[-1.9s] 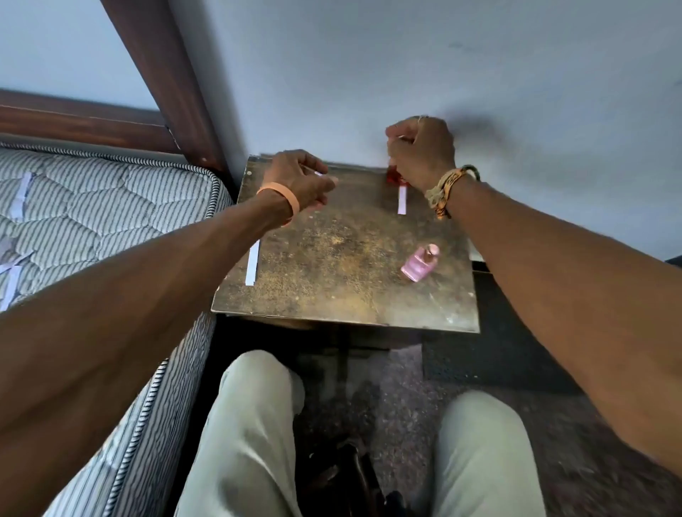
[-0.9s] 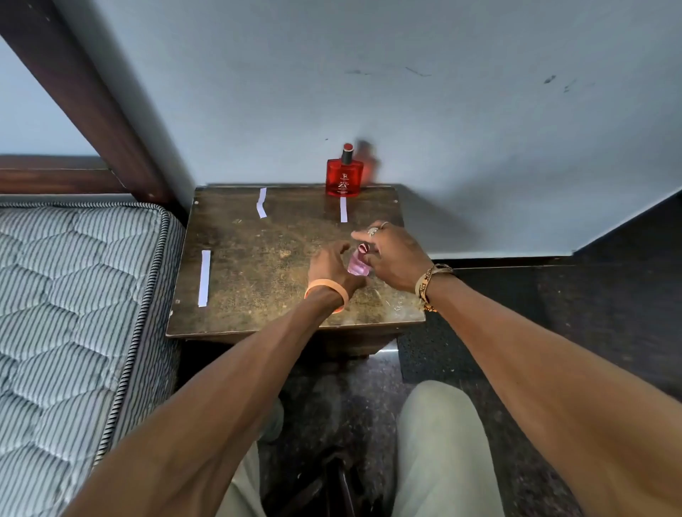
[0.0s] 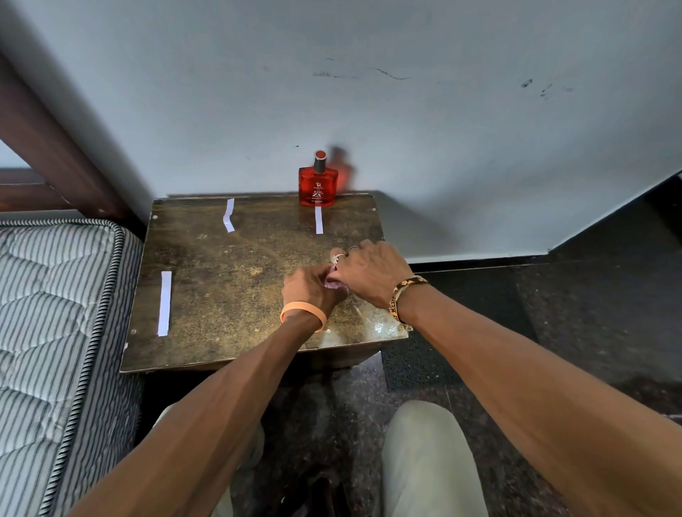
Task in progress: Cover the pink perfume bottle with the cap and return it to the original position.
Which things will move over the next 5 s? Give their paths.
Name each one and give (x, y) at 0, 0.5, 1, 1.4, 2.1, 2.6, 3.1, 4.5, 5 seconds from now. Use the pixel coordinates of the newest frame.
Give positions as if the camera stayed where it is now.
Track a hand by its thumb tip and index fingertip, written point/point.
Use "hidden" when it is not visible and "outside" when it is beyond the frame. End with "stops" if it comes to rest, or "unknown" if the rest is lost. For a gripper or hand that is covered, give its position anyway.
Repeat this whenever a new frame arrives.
right hand: (325, 271)/(344, 256) (324, 267)/(349, 259) (324, 269)/(348, 260) (327, 269)/(347, 260) (320, 264)/(339, 257) (319, 270)/(336, 261) (318, 259)/(341, 262) (325, 259)/(336, 257) (325, 266)/(339, 260)

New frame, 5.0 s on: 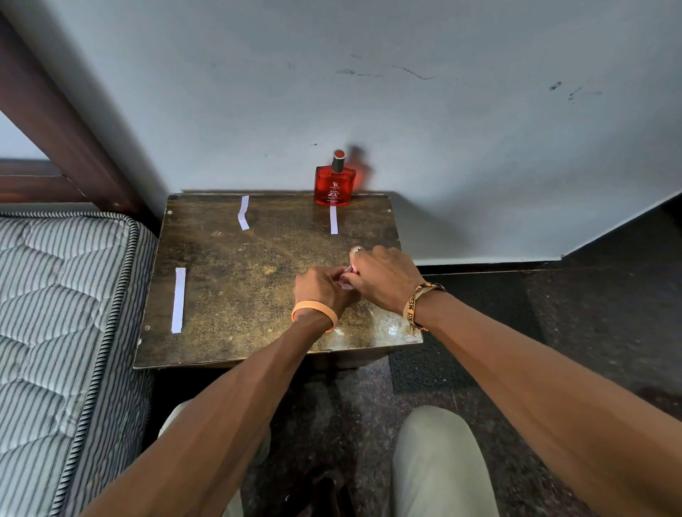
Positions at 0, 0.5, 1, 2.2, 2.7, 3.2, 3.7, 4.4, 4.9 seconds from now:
pink perfume bottle: (347, 280) (350, 279) (351, 276) (349, 278) (351, 281) (307, 280) (235, 227) (242, 183) (243, 186)
left hand: (359, 283)/(355, 275) (361, 286)/(357, 279) (361, 285)/(353, 284) (359, 284)/(352, 283) (352, 281)/(352, 283) (299, 287)/(304, 268) (230, 232)/(226, 216) (233, 185)/(233, 172) (227, 197)/(226, 171)
right hand: (342, 268)/(356, 262) (347, 271)/(358, 261) (342, 273)/(366, 262) (343, 271)/(354, 261) (348, 281)/(354, 277) (303, 279)/(304, 274) (241, 229)/(232, 221) (247, 186)/(242, 176) (256, 193)/(252, 164)

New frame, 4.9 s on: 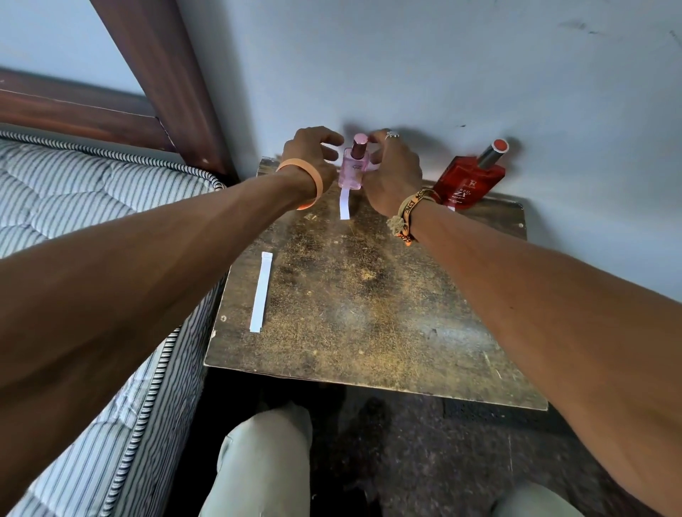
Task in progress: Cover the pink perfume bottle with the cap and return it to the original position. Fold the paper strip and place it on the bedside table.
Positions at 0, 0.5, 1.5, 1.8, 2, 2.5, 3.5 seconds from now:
long white paper strip: (261, 292) (261, 292) (264, 296) (266, 294) (267, 308) (395, 354) (537, 310)
left hand: (335, 176)/(339, 142) (280, 201)/(291, 189) (262, 276)/(262, 266) (263, 283)/(261, 267) (262, 293)/(263, 271) (388, 347)/(387, 290) (529, 306)/(538, 291)
right hand: (368, 176)/(370, 139) (376, 204)/(359, 192) (277, 280)/(271, 258) (263, 299)/(270, 281) (261, 312)/(267, 290) (397, 358)/(403, 316) (529, 314)/(542, 298)

